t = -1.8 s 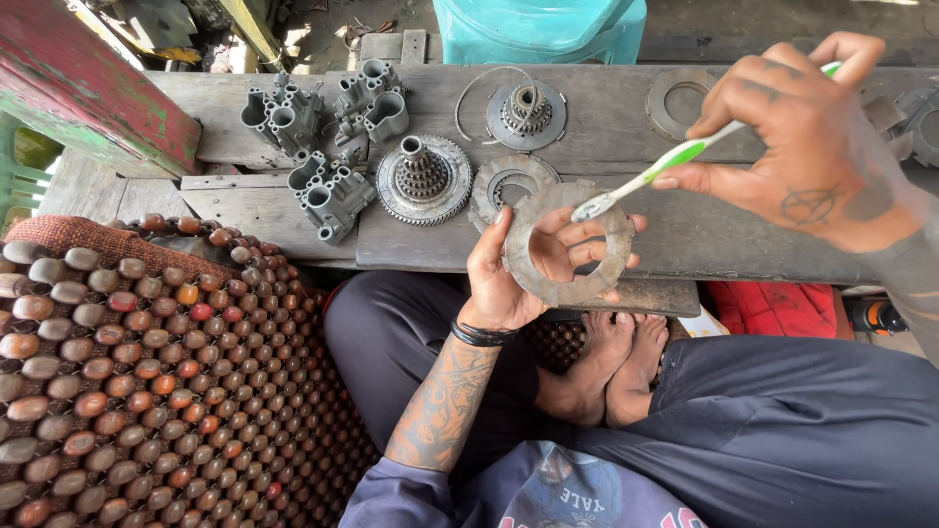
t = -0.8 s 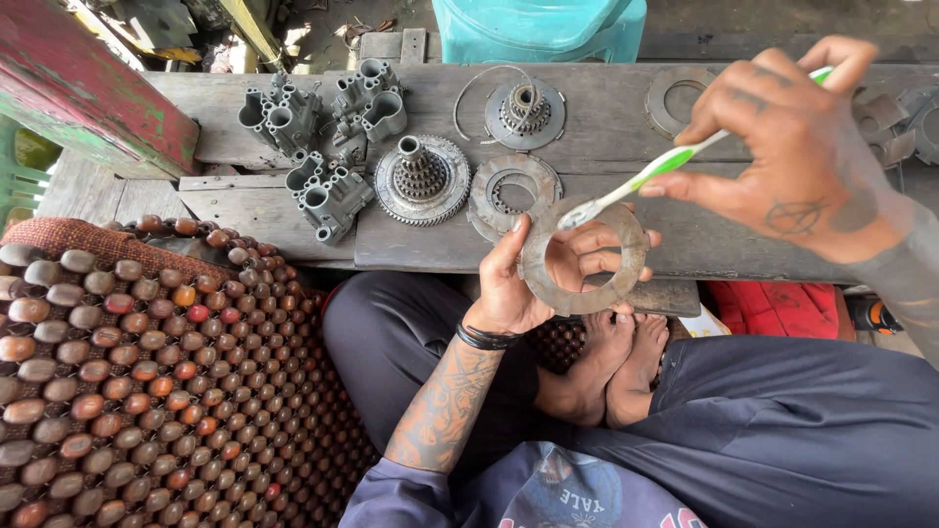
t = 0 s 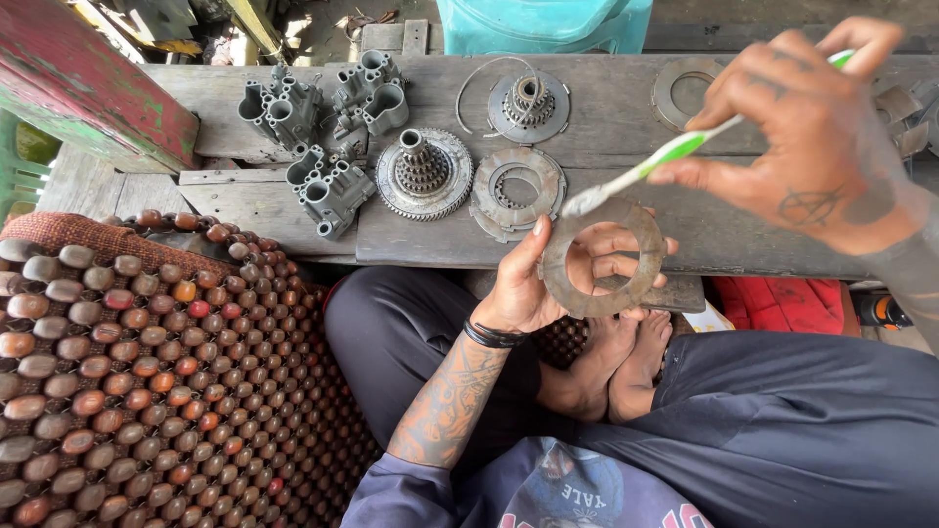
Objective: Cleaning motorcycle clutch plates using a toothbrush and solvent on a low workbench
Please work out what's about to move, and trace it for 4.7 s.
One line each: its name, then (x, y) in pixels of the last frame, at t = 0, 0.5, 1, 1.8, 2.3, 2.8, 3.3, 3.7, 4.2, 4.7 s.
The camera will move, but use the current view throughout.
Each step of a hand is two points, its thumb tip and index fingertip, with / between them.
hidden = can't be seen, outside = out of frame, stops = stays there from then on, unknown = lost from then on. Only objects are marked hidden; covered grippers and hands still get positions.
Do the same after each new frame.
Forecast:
metal clutch plate ring: (603, 258) (610, 260) (610, 253) (607, 250) (582, 235) (566, 223) (562, 219) (566, 220) (560, 218) (547, 218)
green and white toothbrush: (694, 139) (684, 156) (657, 205) (645, 218) (645, 220) (654, 212) (661, 196) (666, 184) stops
left hand: (542, 214)/(641, 225) (550, 214)/(640, 214) (554, 212)/(642, 215) (555, 212)/(633, 213) (523, 197)/(591, 201) (498, 194)/(575, 190) (497, 199)/(570, 177) (502, 200)/(569, 179) (495, 202)/(570, 156) (479, 197)/(564, 150)
right hand: (652, 182)/(715, 139) (647, 200)/(697, 153) (636, 244)/(667, 193) (623, 252)/(656, 207) (624, 258)/(656, 210) (632, 253)/(662, 206) (632, 245)/(667, 198) (638, 223)/(674, 183) (637, 224)/(677, 183) (645, 221)/(684, 181)

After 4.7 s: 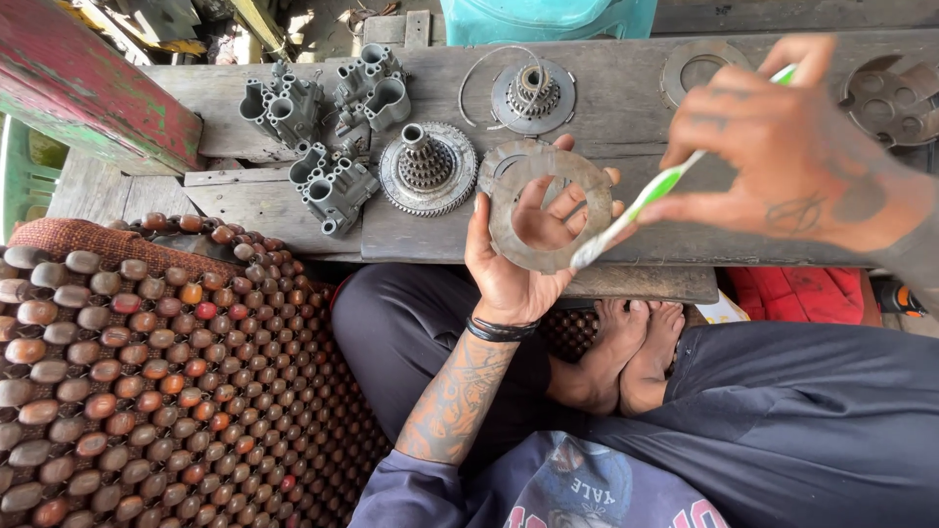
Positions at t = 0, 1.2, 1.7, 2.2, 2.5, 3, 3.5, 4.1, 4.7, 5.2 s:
metal clutch plate ring: (550, 211) (535, 209) (540, 210) (539, 209) (541, 211) (540, 212) (558, 221) (585, 234) (601, 250) (608, 256)
green and white toothbrush: (675, 175) (679, 178) (674, 181) (715, 120) (719, 122) (726, 114) (728, 112) (713, 136) (690, 148) (672, 169)
left hand: (480, 191)/(566, 141) (471, 188)/(556, 143) (475, 189)/(560, 145) (471, 192)/(550, 178) (474, 192)/(551, 185) (473, 191)/(554, 182) (492, 195)/(589, 184) (528, 201)/(628, 196) (545, 203)/(652, 218) (552, 204)/(653, 228)
right hand: (651, 212)/(690, 170) (647, 214)/(694, 165) (645, 211)/(683, 169) (657, 169)/(718, 127) (664, 163)/(726, 121) (670, 163)/(730, 119) (674, 156)/(733, 119) (673, 163)/(729, 126) (649, 183)/(712, 139) (633, 206)/(688, 155)

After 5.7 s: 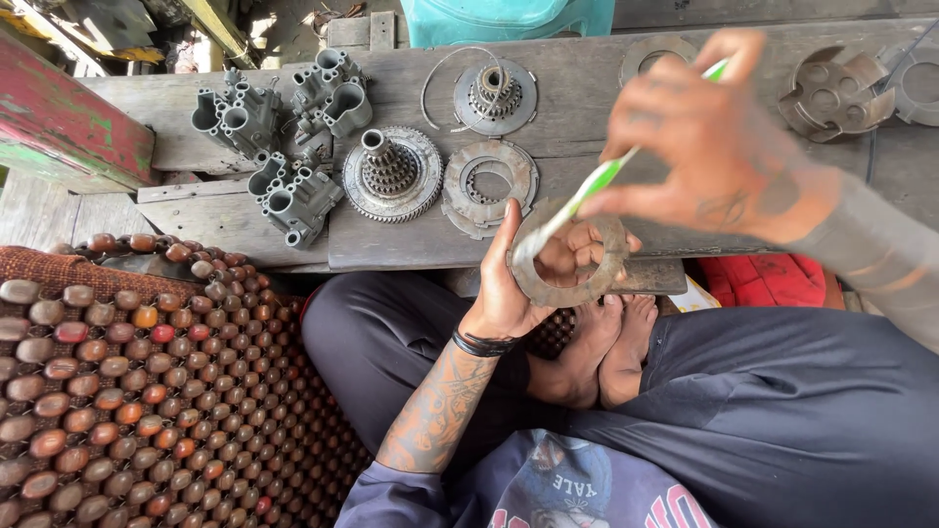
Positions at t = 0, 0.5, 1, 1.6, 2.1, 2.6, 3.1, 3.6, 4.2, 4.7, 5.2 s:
metal clutch plate ring: (568, 251) (567, 257) (564, 248) (566, 247) (570, 248) (568, 245) (556, 238) (552, 237) (535, 228) (523, 224) (523, 221)
green and white toothbrush: (616, 166) (612, 158) (599, 207) (609, 194) (608, 209) (622, 174) (618, 183) (615, 212) (636, 181) (650, 171) (644, 179)
left hand: (507, 201)/(616, 209) (514, 202)/(598, 221) (509, 202)/(578, 215) (514, 200)/(599, 205) (517, 204)/(599, 210) (517, 200)/(596, 196) (502, 194)/(585, 192) (498, 192)/(580, 188) (472, 187)/(568, 170) (457, 182)/(555, 162) (456, 181)/(554, 162)
right hand: (578, 215)/(618, 172) (578, 214)/(615, 170) (579, 243)/(612, 201) (591, 232)/(622, 191) (586, 245)/(622, 202) (599, 233)/(626, 191) (597, 235)/(624, 190) (599, 258)/(625, 210) (610, 236)/(640, 194) (627, 217)/(659, 180) (619, 219)/(657, 176)

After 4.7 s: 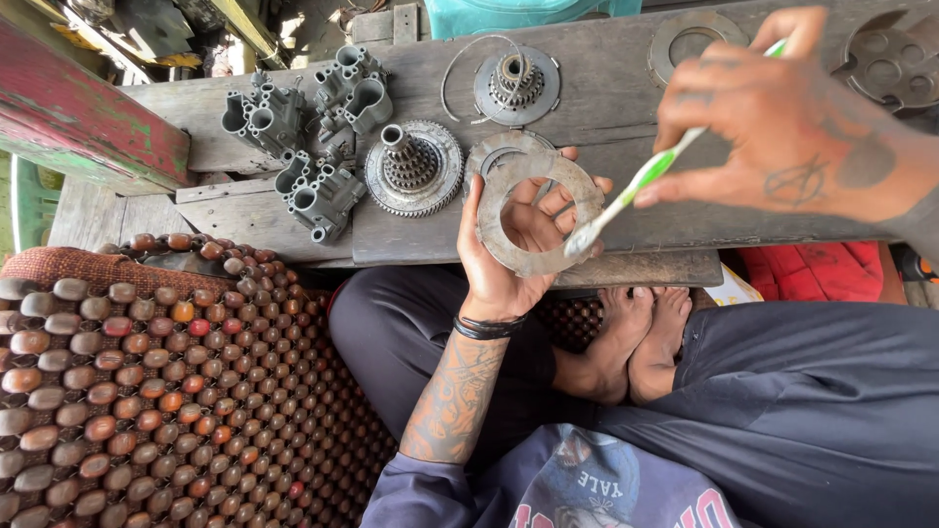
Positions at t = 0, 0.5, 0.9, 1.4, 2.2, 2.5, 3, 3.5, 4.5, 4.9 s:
green and white toothbrush: (671, 155) (664, 164) (670, 157) (671, 146) (677, 139) (670, 154) (666, 149) (666, 139) (624, 189) (621, 183)
left hand: (472, 174)/(571, 150) (471, 174)/(571, 150) (478, 177)/(573, 154) (471, 173)/(560, 148) (475, 176)/(568, 153) (479, 178)/(571, 156) (471, 174)/(565, 154) (479, 175)/(573, 157) (464, 197)/(532, 175) (458, 197)/(525, 176)
right hand: (647, 204)/(680, 165) (638, 207)/(678, 160) (638, 209)/(679, 163) (641, 199)/(677, 151) (640, 195)/(681, 146) (634, 206)/(676, 151) (639, 203)/(675, 154) (637, 190)/(676, 142) (598, 226)/(635, 179) (590, 225)/(631, 183)

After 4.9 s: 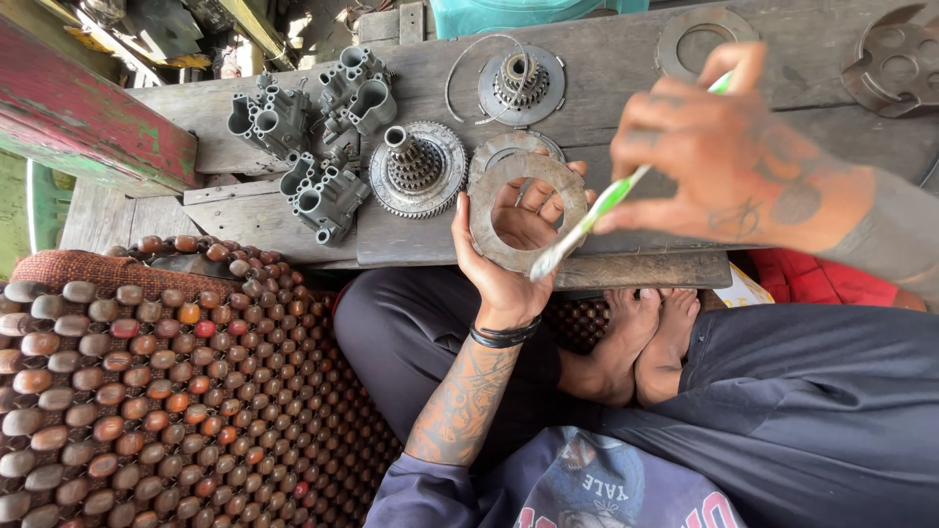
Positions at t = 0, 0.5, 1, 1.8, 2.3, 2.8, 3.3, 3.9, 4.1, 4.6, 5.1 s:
metal clutch plate ring: (528, 213) (525, 209) (526, 209) (520, 204) (523, 206) (526, 209) (528, 208) (530, 209) (533, 210) (535, 213) (562, 227)
green and white toothbrush: (628, 182) (632, 169) (626, 173) (687, 112) (692, 102) (679, 134) (691, 135) (706, 114) (692, 140) (696, 125) (713, 95)
left hand: (462, 198)/(529, 176) (459, 194)/(527, 172) (460, 194)/(527, 175) (453, 187)/(531, 168) (454, 187)/(533, 172) (457, 187)/(540, 179) (458, 185)/(541, 178) (462, 184)/(542, 180) (464, 183)/(542, 177) (466, 186)/(549, 181) (498, 191)/(596, 180)
right hand: (596, 225)/(638, 181) (595, 214)/(636, 172) (593, 220)/(632, 178) (643, 167)/(694, 119) (650, 150)/(706, 101) (651, 165)/(698, 122) (661, 168)/(716, 117) (669, 154)/(721, 106) (658, 170)/(710, 123) (657, 172)/(706, 123) (669, 146)/(718, 101)

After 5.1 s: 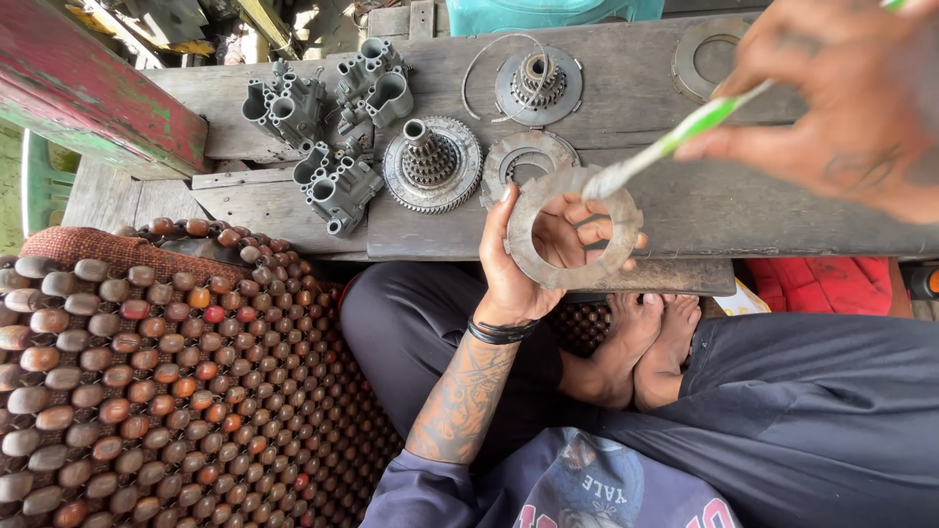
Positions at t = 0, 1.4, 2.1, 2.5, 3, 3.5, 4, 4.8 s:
metal clutch plate ring: (574, 227) (578, 237) (589, 237) (586, 232) (583, 236) (585, 234) (613, 248) (617, 254)
green and white toothbrush: (731, 104) (723, 123) (712, 135) (756, 79) (757, 81) (747, 88) (722, 109) (684, 146)
left hand: (511, 188)/(610, 182) (517, 186)/(617, 205) (525, 191)/(621, 182) (523, 187)/(621, 183) (519, 190)/(618, 186) (524, 189)/(622, 189) (564, 202)/(652, 207) (569, 196)/(657, 204)
right hand: (684, 152)/(735, 110) (687, 161)/(737, 114) (676, 179)/(726, 135) (703, 128)/(751, 88) (709, 135)/(756, 89) (695, 142)/(745, 95) (673, 165)/(724, 119) (648, 203)/(683, 165)

